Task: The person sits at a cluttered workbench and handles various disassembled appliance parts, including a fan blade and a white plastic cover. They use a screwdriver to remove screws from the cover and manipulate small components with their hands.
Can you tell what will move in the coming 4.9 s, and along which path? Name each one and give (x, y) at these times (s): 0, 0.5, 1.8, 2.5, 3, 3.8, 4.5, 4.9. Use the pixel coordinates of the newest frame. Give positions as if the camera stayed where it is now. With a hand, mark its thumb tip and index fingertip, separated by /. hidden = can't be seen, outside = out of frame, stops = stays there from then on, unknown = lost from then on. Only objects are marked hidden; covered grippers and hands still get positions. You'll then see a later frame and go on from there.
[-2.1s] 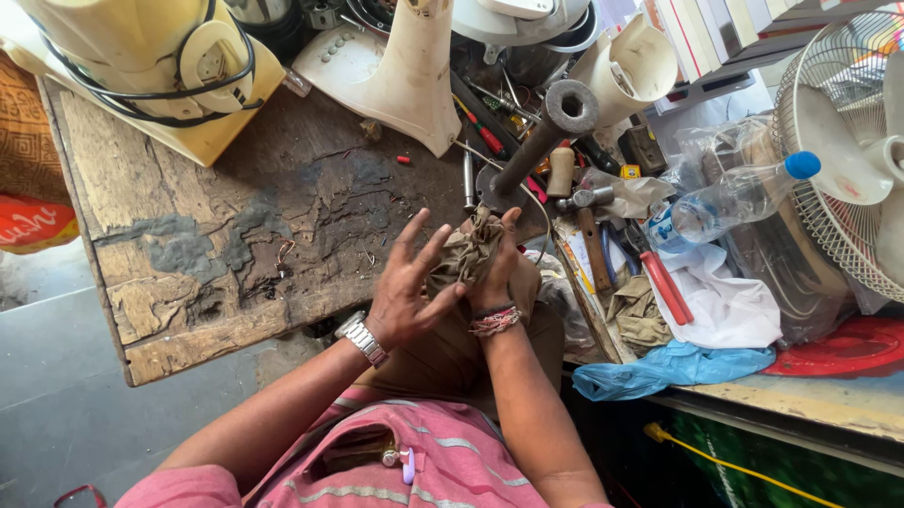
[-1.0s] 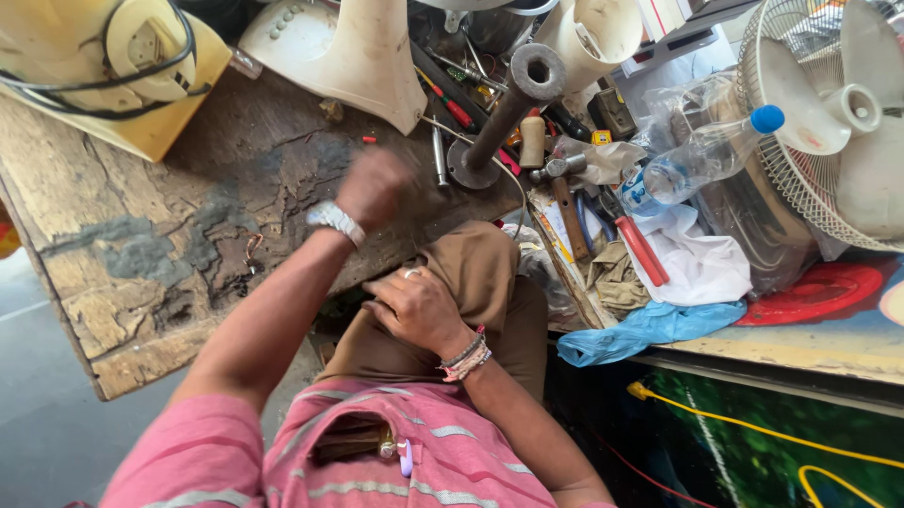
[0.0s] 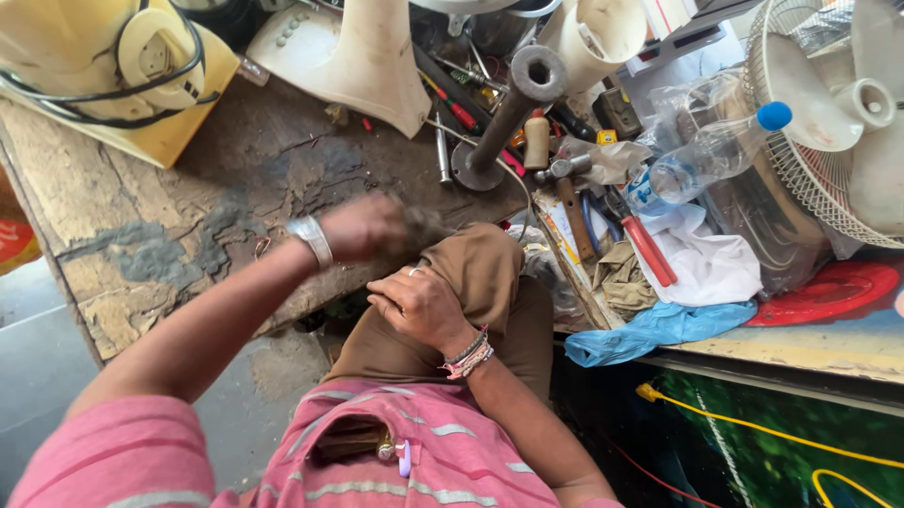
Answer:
dirty khaki rag: (414, 230) (336, 133) (354, 273) (371, 213) (346, 259) (441, 214) (368, 136) (397, 205)
left hand: (383, 217)/(398, 215) (344, 160)/(348, 156) (320, 249)/(352, 233) (335, 236)/(353, 216) (309, 252)/(334, 233) (412, 229)/(434, 216) (366, 153)/(358, 137) (366, 217)/(398, 204)

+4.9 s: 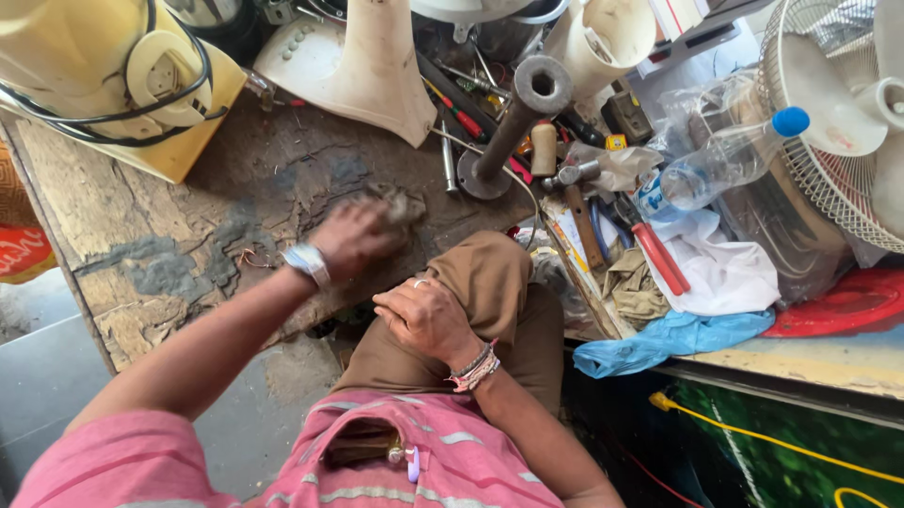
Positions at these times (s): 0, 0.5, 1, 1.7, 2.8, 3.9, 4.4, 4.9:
dirty khaki rag: (398, 210) (355, 204) (358, 146) (440, 219) (364, 226) (361, 220) (328, 145) (348, 220)
short shiny metal rod: (448, 164) (448, 164) (448, 164) (448, 164) (448, 164) hidden (443, 241) (581, 116)
left hand: (367, 222)/(399, 209) (338, 185)/(347, 173) (356, 159)/(351, 150) (408, 221)/(431, 200) (364, 260)/(370, 227) (370, 219)/(367, 205) (338, 161)/(308, 141) (358, 238)/(334, 202)
right hand: (378, 308)/(379, 297) (378, 309)/(379, 298) (376, 314)/(376, 303) (378, 307)/(379, 294) (410, 224)/(412, 214) (384, 273)/(379, 256) (453, 280)/(458, 273) (590, 133)/(595, 124)

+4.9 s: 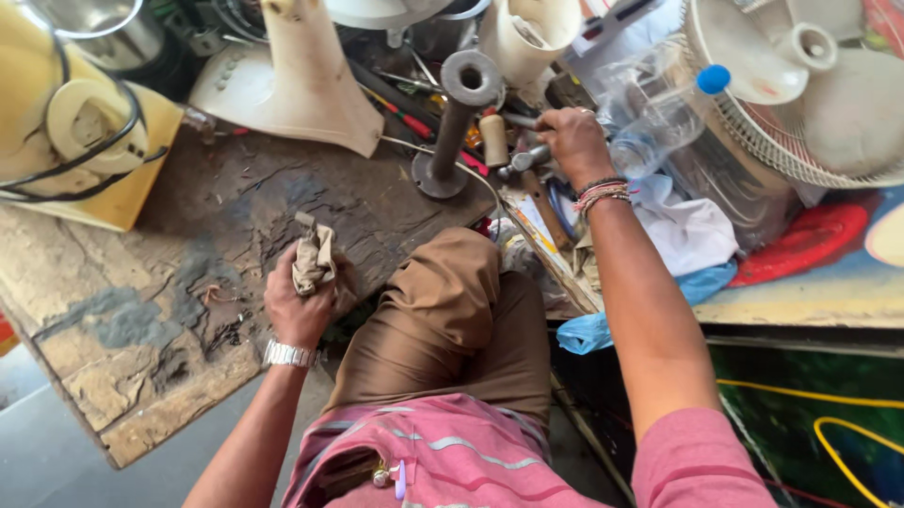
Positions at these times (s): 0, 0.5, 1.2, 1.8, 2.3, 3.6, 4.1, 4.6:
dirty khaki rag: (315, 258) (398, 178) (308, 174) (415, 175) (440, 234) (304, 222) (256, 194) (344, 225)
short shiny metal rod: (523, 121) (523, 140) stops
left hand: (329, 274)/(297, 244) (395, 180)/(389, 158) (310, 188)/(305, 166) (408, 186)/(413, 167) (422, 244)/(439, 238) (297, 239)/(299, 225) (280, 213)/(278, 194) (320, 219)/(323, 200)
right hand: (535, 136)/(538, 126) (386, 285)/(380, 274) (393, 285)/(388, 274) (392, 285)/(388, 275) (394, 287)/(390, 277) (397, 286)/(392, 276) (396, 290)/(391, 281) (395, 292)/(391, 284)

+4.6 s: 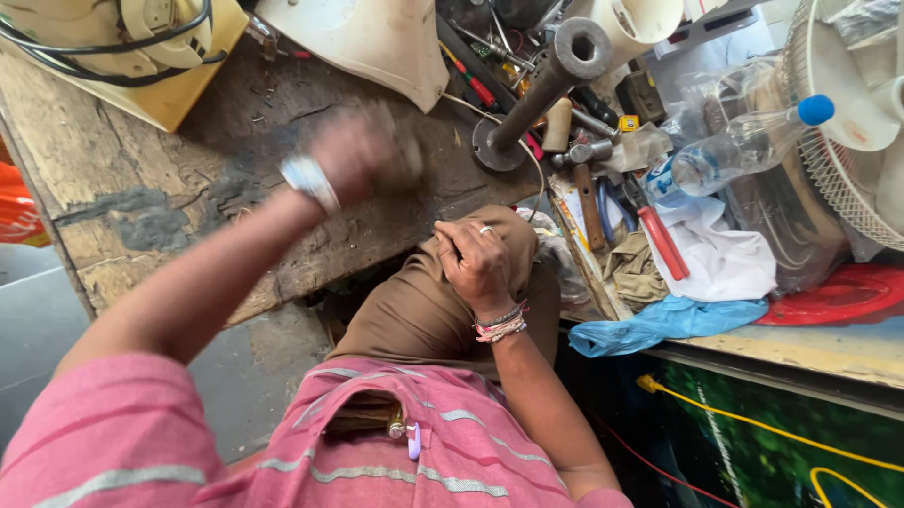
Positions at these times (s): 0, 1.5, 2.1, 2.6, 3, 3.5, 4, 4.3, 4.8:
dirty khaki rag: (395, 152) (399, 168) (398, 161) (407, 197) (410, 197) (404, 201) (406, 203) (407, 207) (399, 207)
left hand: (373, 140)/(381, 121) (387, 184)/(400, 134) (418, 192)/(397, 143) (411, 230)/(399, 196) (409, 241)/(396, 213) (409, 239)/(395, 210) (411, 243)/(398, 214) (410, 247)/(399, 215) (407, 252)/(394, 219)
right hand: (438, 232)/(438, 223) (475, 144)/(490, 106) (482, 130)/(461, 115) (496, 123)/(460, 119) (557, 141)/(481, 103) (455, 163)/(454, 137) (494, 127)/(528, 115) (498, 131)/(535, 115) (481, 155)/(510, 139)

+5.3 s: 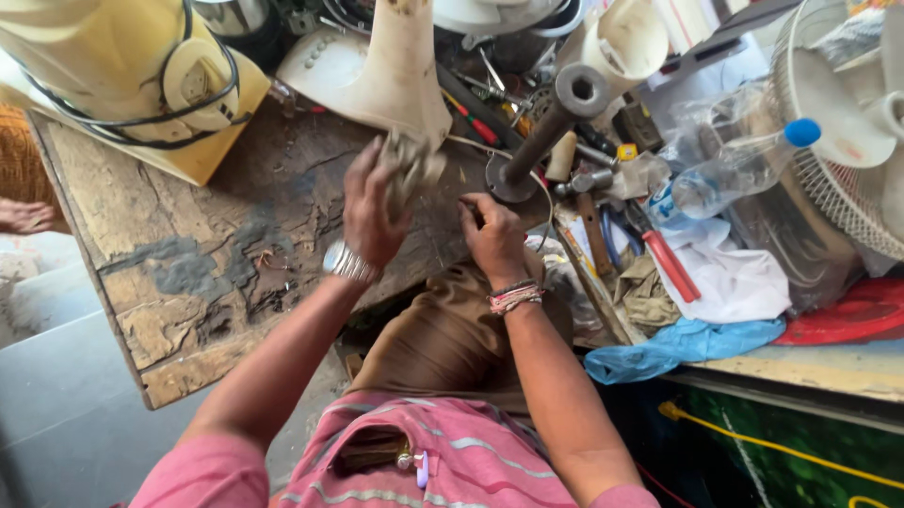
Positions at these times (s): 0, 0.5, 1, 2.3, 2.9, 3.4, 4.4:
dirty khaki rag: (410, 167) (420, 121) (445, 64) outside (461, 48) (454, 116) (380, 158)
left hand: (420, 190)/(401, 158) (403, 137)/(401, 114) (413, 96)/(392, 50) (374, 34)/outside (449, 94)/(455, 73) (457, 168)/(475, 143) (374, 166)/(372, 147)
right hand: (462, 205)/(466, 199) (457, 207)/(462, 202) (455, 211)/(458, 204) (454, 209)/(459, 203) (453, 209)/(457, 205) (453, 209)/(458, 205) (499, 203)/(500, 197)

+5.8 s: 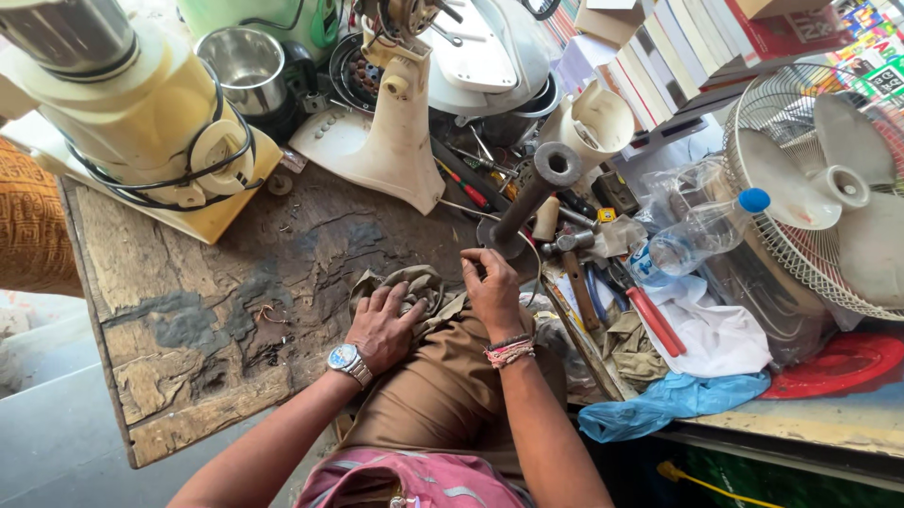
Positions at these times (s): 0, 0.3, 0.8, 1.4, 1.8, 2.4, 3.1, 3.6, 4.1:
small beige oil bottle with red nozzle: (545, 219) (545, 219) (545, 219) (545, 219) (549, 215) (592, 194) (533, 27) (534, 31) (542, 31)
right hand: (464, 261)/(465, 255) (464, 263)/(465, 257) (465, 264)/(467, 258) (468, 262)/(469, 256) (541, 222)/(562, 214) (580, 196)/(609, 188) (519, 53)/(568, 10) stops

